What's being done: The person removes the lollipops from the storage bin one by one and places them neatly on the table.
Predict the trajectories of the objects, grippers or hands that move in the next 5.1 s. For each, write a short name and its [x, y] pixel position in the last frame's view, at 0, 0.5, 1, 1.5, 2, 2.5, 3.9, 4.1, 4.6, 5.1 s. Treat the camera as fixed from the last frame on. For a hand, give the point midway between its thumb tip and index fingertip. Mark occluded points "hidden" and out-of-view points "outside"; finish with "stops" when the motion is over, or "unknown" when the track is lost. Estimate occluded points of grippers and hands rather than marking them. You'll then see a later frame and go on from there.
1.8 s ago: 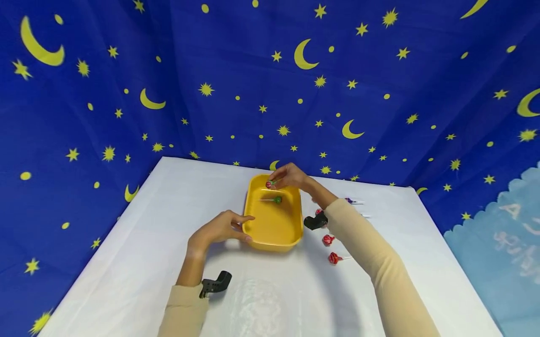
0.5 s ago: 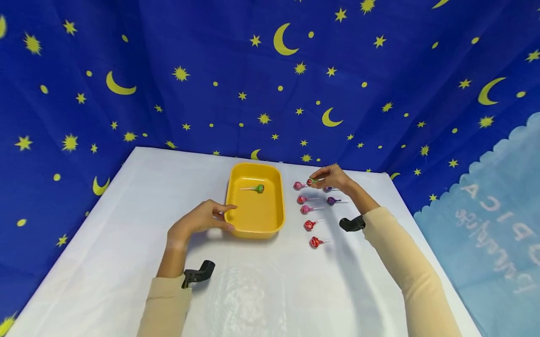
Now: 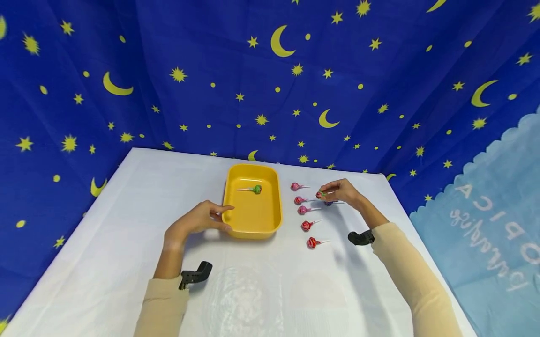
green lollipop: [321, 195] [336, 212] stops
right hand: [320, 195] [335, 211] [333, 211] [336, 205] [331, 196] [327, 189] [282, 185] [273, 186] [259, 189] [258, 191]

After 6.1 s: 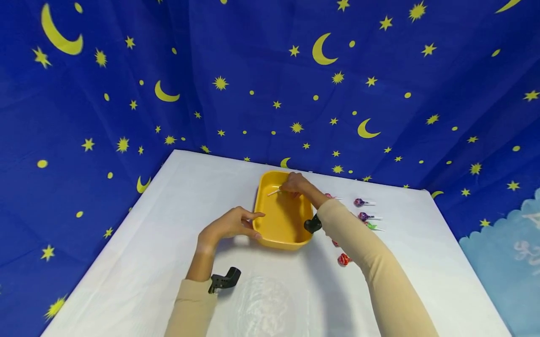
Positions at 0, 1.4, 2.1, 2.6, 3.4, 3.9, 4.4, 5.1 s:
green lollipop: [279, 189] [281, 189] [277, 188] [284, 185] [306, 184] [323, 193] [347, 207] [373, 237]
right hand: [283, 188] [278, 191] [274, 189] [281, 186] [303, 186] [318, 194] [345, 208] [371, 238]

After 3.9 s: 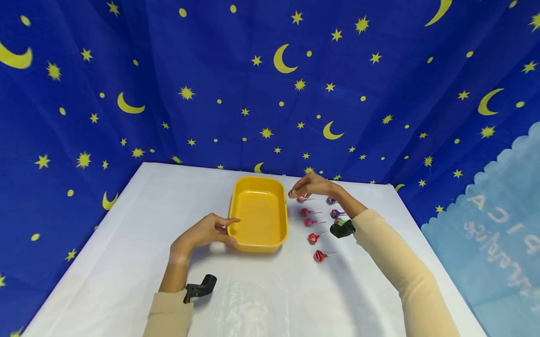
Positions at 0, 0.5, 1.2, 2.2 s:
green lollipop: [294, 194] [317, 205] [343, 231] [344, 235]
right hand: [289, 195] [315, 207] [341, 233] [343, 234]

